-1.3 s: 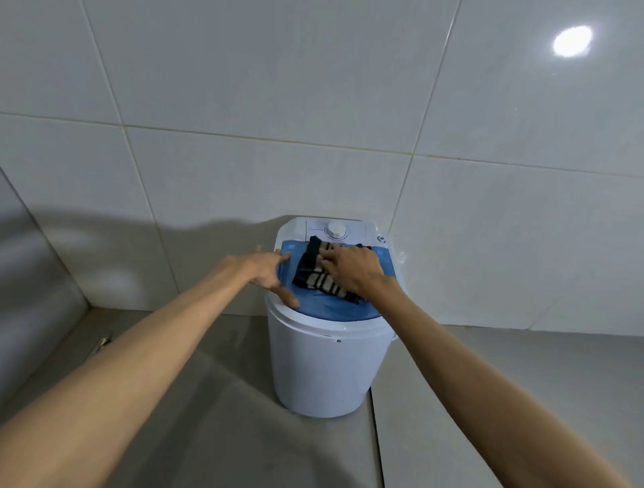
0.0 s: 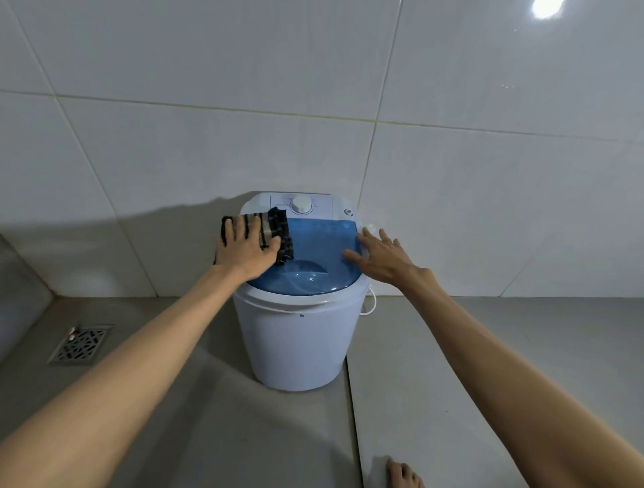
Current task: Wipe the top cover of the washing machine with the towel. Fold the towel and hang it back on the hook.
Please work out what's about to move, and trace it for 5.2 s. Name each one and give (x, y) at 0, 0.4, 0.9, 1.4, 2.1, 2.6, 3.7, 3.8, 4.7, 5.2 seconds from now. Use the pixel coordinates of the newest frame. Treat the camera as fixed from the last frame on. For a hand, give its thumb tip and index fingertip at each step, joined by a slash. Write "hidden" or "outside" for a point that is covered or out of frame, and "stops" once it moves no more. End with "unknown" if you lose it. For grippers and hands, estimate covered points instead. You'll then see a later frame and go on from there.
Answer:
black plaid towel: (258, 237) (266, 238) (273, 223) (298, 280) (291, 205) (305, 204) (346, 180) (345, 180) (292, 186) (241, 165)
left hand: (277, 238)/(255, 217) (281, 241)/(264, 216) (302, 231)/(274, 205) (295, 292)/(295, 284) (291, 184)/(284, 192) (276, 133)/(287, 154) (341, 211)/(309, 173) (328, 199)/(326, 170) (232, 139)/(243, 141) (234, 130)/(203, 140)
right hand: (346, 251)/(355, 232) (330, 255)/(341, 231) (331, 257)/(342, 230) (337, 258)/(344, 247) (316, 164)/(317, 155) (334, 145)/(330, 155) (366, 69)/(349, 30) (376, 59)/(354, 25) (373, 146)/(341, 132) (258, 124)/(301, 143)

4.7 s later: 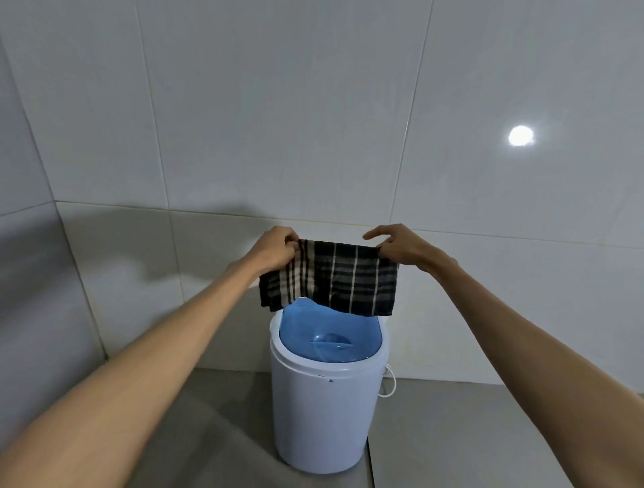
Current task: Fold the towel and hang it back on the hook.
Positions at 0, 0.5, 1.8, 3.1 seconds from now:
black plaid towel: (330, 276) (292, 259) outside outside
left hand: (292, 245)/(298, 246) (291, 237)/(268, 243) outside outside
right hand: (386, 252)/(364, 241) (307, 233)/(334, 245) outside outside

